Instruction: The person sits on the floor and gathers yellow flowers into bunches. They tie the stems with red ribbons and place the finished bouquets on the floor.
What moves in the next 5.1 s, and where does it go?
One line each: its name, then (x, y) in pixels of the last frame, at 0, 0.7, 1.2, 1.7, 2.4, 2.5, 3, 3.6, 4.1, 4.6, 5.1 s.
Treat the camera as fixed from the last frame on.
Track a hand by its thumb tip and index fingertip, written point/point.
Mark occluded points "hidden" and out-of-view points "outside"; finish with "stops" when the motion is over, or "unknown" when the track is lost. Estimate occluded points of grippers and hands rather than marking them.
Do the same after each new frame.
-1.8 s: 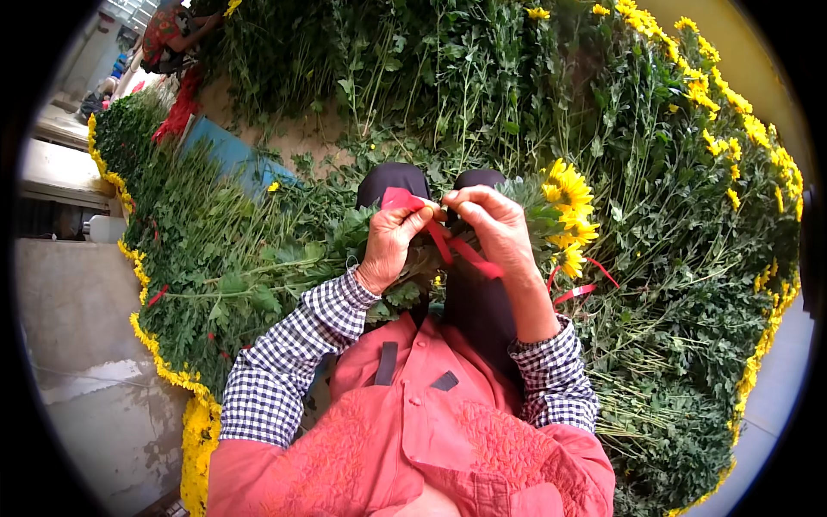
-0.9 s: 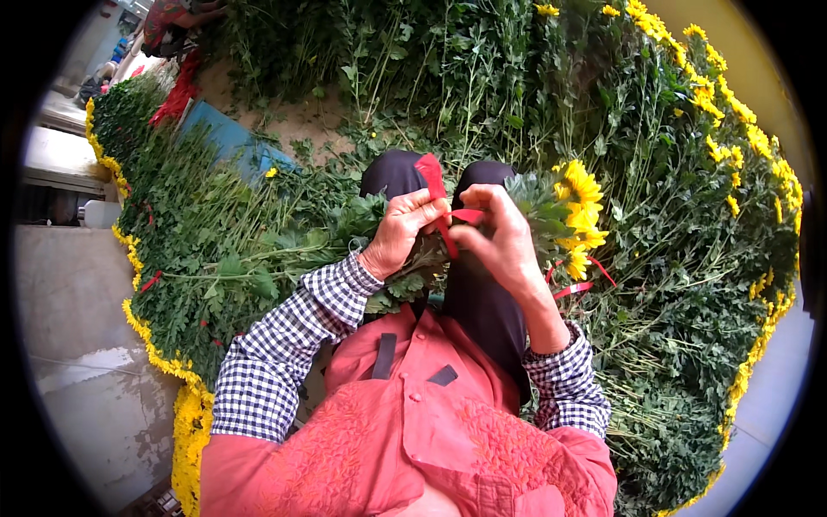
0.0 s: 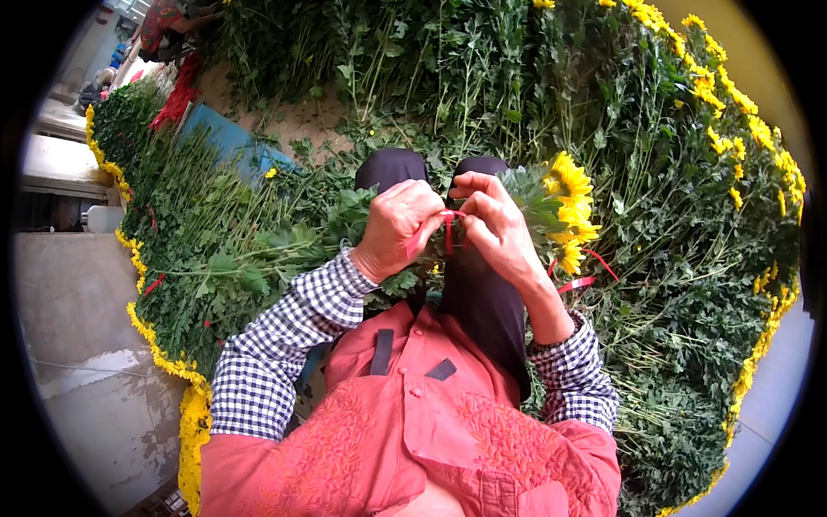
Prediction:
bunch of yellow flowers: (463, 230) (458, 238) (444, 239) (415, 239) (389, 235) (385, 236) (357, 247) (129, 282) (175, 268) hidden hidden
red ribbon: (446, 221) (469, 225) (467, 244) (470, 245) (460, 228) (459, 226) (451, 214) (133, 288) (170, 297) hidden hidden
red ribbon strip: (601, 262) (601, 262) (601, 262) (601, 262) (601, 262) (601, 262) (601, 262) (601, 262) (601, 262) (601, 262) (577, 257)
left hand: (444, 215)/(435, 211) (460, 244)/(455, 240) (445, 240)/(450, 243) (458, 248)/(464, 230) (471, 216)/(464, 212) (470, 218)/(461, 216) (454, 223)/(446, 193) (130, 255)/(131, 263) (192, 250)/(198, 253) (61, 194)/(64, 159) (451, 115)/(456, 97)
right hand: (467, 222)/(467, 220) (480, 271)/(476, 264) (491, 234)/(476, 238) (466, 235)/(470, 222) (489, 217)/(486, 205) (489, 219)/(486, 207) (497, 223)/(499, 201) (558, 161)/(558, 153) (635, 210)/(634, 199) (584, 296)/(580, 296) (531, 286)/(550, 291)

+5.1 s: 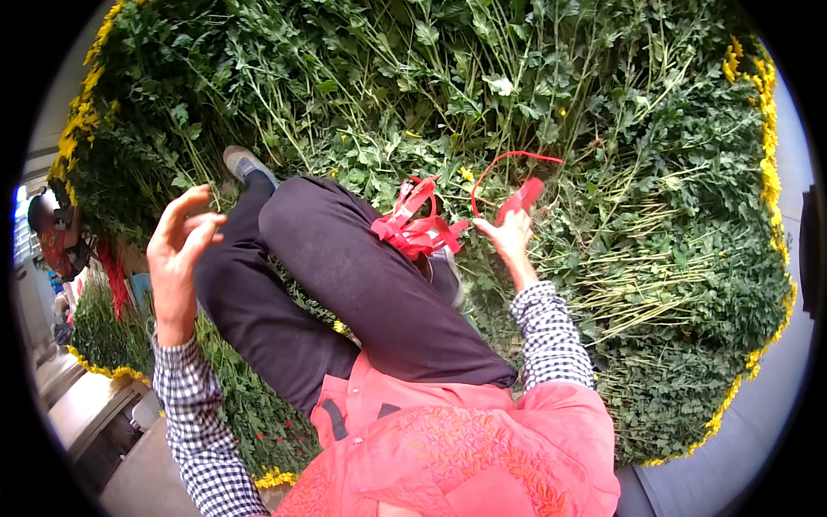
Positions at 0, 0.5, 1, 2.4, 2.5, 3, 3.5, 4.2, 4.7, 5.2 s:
red ribbon strip: (498, 174) (510, 241) (511, 265) stops
bunch of yellow flowers: hidden hidden hidden (325, 108) (314, 114) (306, 122) (267, 154) (263, 164) (235, 167) (314, 133)
left hand: (204, 222)/(203, 190) (324, 145)/(327, 109) (341, 187)/(344, 153) (323, 108)/(336, 108) (315, 114)/(324, 115) (288, 109)/(308, 99) (216, 144)/(222, 138) (236, 155)/(239, 148) (200, 154)/(206, 143) (296, 124)/(305, 111)
right hand: (481, 222)/(506, 211) (496, 302)/(507, 296) (552, 101)/(592, 82) (393, 167)/(397, 142) (375, 135)/(382, 105) (401, 143)/(382, 126) (464, 159)/(469, 161) (475, 84)/(499, 91) (424, 38)/(429, 19) (386, 99)/(381, 88)

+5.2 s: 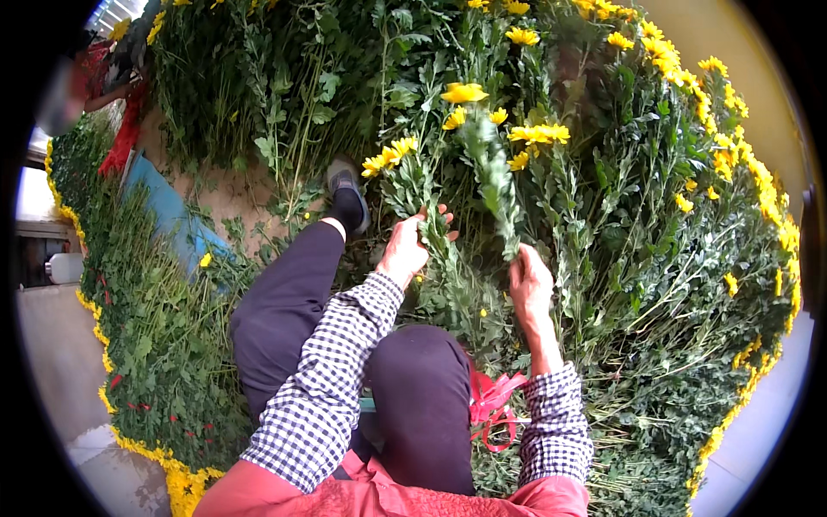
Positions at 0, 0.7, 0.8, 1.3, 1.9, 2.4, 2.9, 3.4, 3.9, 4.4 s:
bunch of yellow flowers: (433, 233) (438, 228) (439, 227) (441, 228) (404, 241) (410, 245) (427, 241) (465, 235) (462, 237) (455, 242)
leafy yellow flower stems: (558, 213) (558, 213) (558, 213) (558, 213) (576, 223) (623, 226) (616, 246) (517, 258) hidden hidden
left hand: (423, 210)/(439, 204) (425, 223)/(430, 205) (429, 205)/(436, 202) (429, 201)/(444, 205) (379, 201)/(396, 212) (392, 209)/(408, 218) (408, 211)/(420, 217) (456, 215)/(479, 213) (451, 215)/(474, 217) (439, 220)/(461, 217)
right hand: (516, 262)/(519, 249) (514, 241)/(522, 230) (515, 249)/(516, 241) (474, 283)/(478, 270) (575, 263)/(601, 251) (605, 275)/(618, 266) (605, 290)/(605, 285) (515, 319)/(522, 303) (494, 208)/(497, 196) (503, 242)/(502, 225)

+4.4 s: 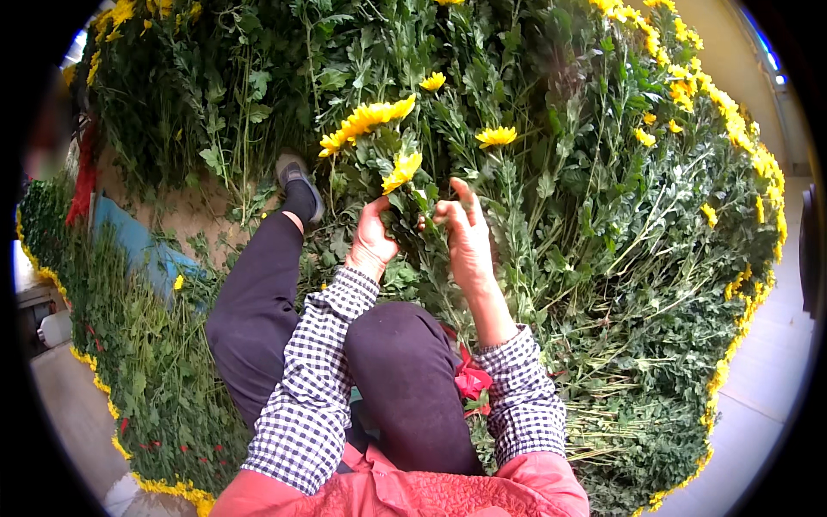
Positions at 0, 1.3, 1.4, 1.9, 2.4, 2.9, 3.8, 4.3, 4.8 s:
bunch of yellow flowers: (407, 213) (378, 225) (379, 221) (390, 212) (402, 211) (409, 209) (402, 223) (406, 219) (423, 217)
yellow flower stem: hidden (474, 182) (486, 174) (533, 208) (471, 232) (467, 235) (561, 175) (520, 199) (520, 199)
left hand: (386, 194)/(409, 187) (358, 198)/(376, 201) (359, 194)/(378, 199) (376, 188)/(395, 190) (397, 193)/(405, 176) (408, 194)/(420, 184) (377, 195)/(388, 191) (380, 190)/(393, 190) (396, 186)/(410, 187)
right hand: (453, 203)/(451, 186) (484, 204)/(493, 184) (489, 199)/(498, 182) (532, 242)/(532, 222) (491, 266)/(490, 252) (484, 271)/(481, 256) (578, 220)/(579, 192) (609, 198)/(616, 190) (592, 204)/(611, 193)

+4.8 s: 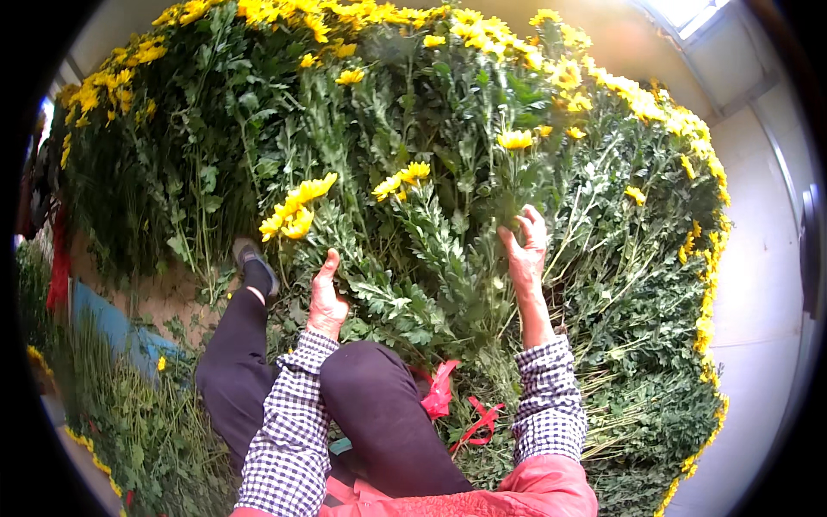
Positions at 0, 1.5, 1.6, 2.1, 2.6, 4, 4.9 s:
bunch of yellow flowers: (358, 274) (346, 261) (345, 262) (355, 259) (333, 255) (338, 274) (345, 276)
left hand: (330, 252)/(344, 250) (326, 249)/(346, 233) (327, 251)/(345, 235) (326, 248)/(362, 237) (305, 237)/(340, 226) (324, 256)/(332, 253) (333, 260)/(342, 261)
right hand: (505, 227)/(519, 212) (383, 223)/(393, 206) (381, 225)/(392, 203) (405, 234)/(406, 214) (481, 298)/(506, 265) (413, 275)/(413, 266) (409, 176)/(416, 152)

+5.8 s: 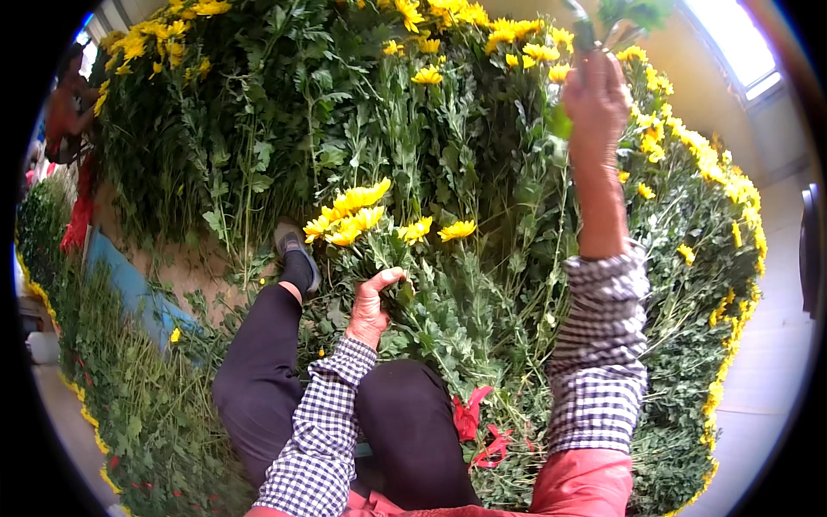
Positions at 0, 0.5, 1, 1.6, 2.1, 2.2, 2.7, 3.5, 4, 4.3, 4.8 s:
bunch of yellow flowers: (403, 287) (403, 290) (401, 291) (403, 293) (395, 297) (396, 299) (389, 300) (409, 295) (407, 287) stops
yellow flower stem: (588, 65) (453, 273) (442, 244) hidden hidden hidden hidden hidden hidden hidden hidden
yellow flower stem: hidden hidden (548, 167) (635, 131) (530, 228) (531, 222) hidden hidden hidden hidden hidden
yellow flower stem: hidden hidden hidden hidden (603, 311) (603, 311) (603, 311) (689, 299) (619, 115) (421, 305) hidden
left hand: (389, 270)/(401, 272) (383, 272)/(397, 266) (383, 274)/(397, 272) (385, 273)/(396, 270) (379, 274)/(387, 273) (380, 274)/(388, 273) (370, 271)/(379, 271) (398, 271)/(411, 268) (399, 266)/(409, 267) (373, 263)/(401, 252) (389, 272)/(395, 269)
right hand: (572, 67)/(577, 62) (490, 368)/(490, 360) (515, 206)/(540, 179) (642, 184)/(649, 150) (536, 308)/(546, 302) (534, 312)/(553, 299) (523, 346)/(502, 336) (756, 314)/(750, 294) (652, 187)/(631, 164) (456, 343)/(456, 332) (524, 223)/(537, 212)

